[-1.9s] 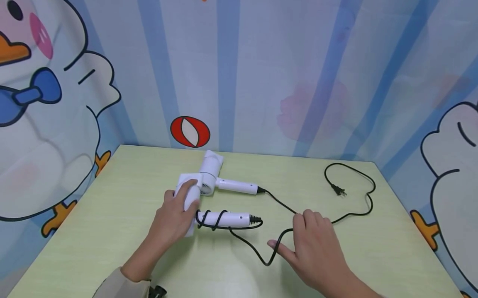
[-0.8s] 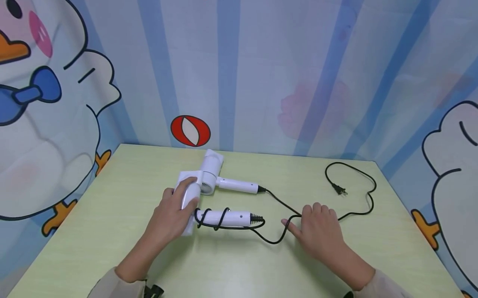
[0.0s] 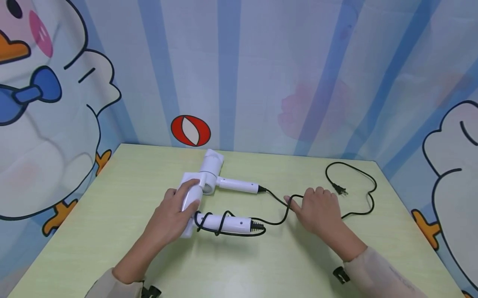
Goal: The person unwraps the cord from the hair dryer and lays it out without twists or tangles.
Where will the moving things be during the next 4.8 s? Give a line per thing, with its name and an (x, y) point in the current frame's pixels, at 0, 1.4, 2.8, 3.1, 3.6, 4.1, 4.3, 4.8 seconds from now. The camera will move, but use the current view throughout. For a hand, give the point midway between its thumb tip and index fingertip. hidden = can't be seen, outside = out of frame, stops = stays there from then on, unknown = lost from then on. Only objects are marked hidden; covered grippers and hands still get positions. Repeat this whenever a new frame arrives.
white hair dryer with black cord: (213, 222) (210, 223) (209, 215) stops
left hand: (201, 188) (198, 190) (193, 184) stops
right hand: (294, 199) (293, 187) (288, 225) (284, 231) (282, 232) (284, 224) (286, 219) (288, 210)

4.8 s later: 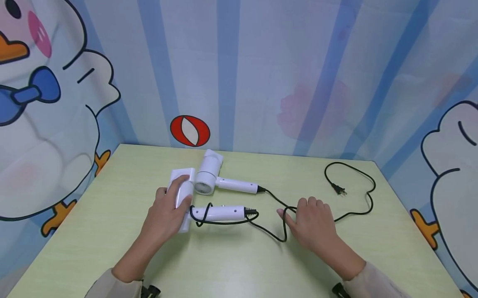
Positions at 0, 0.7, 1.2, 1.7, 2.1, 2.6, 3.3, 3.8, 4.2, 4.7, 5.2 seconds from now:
white hair dryer with black cord: (209, 214) (208, 217) (207, 223) (204, 226) (203, 225) (203, 224) (200, 218) stops
left hand: (192, 183) (193, 185) (193, 190) (191, 194) (190, 193) (190, 191) (186, 188) stops
right hand: (288, 210) (289, 200) (292, 191) (292, 184) (293, 183) (295, 188) (293, 215) (295, 222) (300, 229) (302, 233) (318, 234)

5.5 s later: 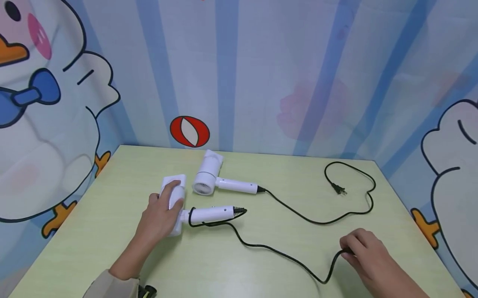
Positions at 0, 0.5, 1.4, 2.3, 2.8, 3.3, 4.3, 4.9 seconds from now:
right hand: (331, 246) (356, 266) (370, 277) unknown

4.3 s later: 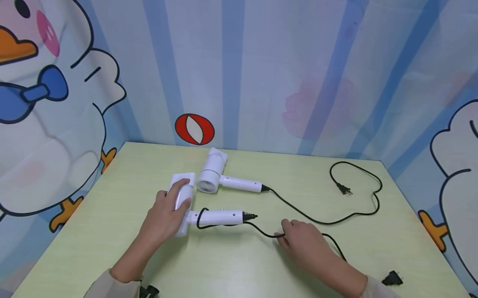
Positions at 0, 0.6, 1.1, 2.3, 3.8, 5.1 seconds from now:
white hair dryer with black cord: (208, 218) (209, 221) (210, 228) (213, 231) (208, 220) (194, 214)
left hand: (192, 186) (193, 188) (198, 192) (201, 195) (194, 188) (181, 185)
right hand: (280, 230) (282, 221) (282, 205) (284, 187) (287, 212) (332, 283)

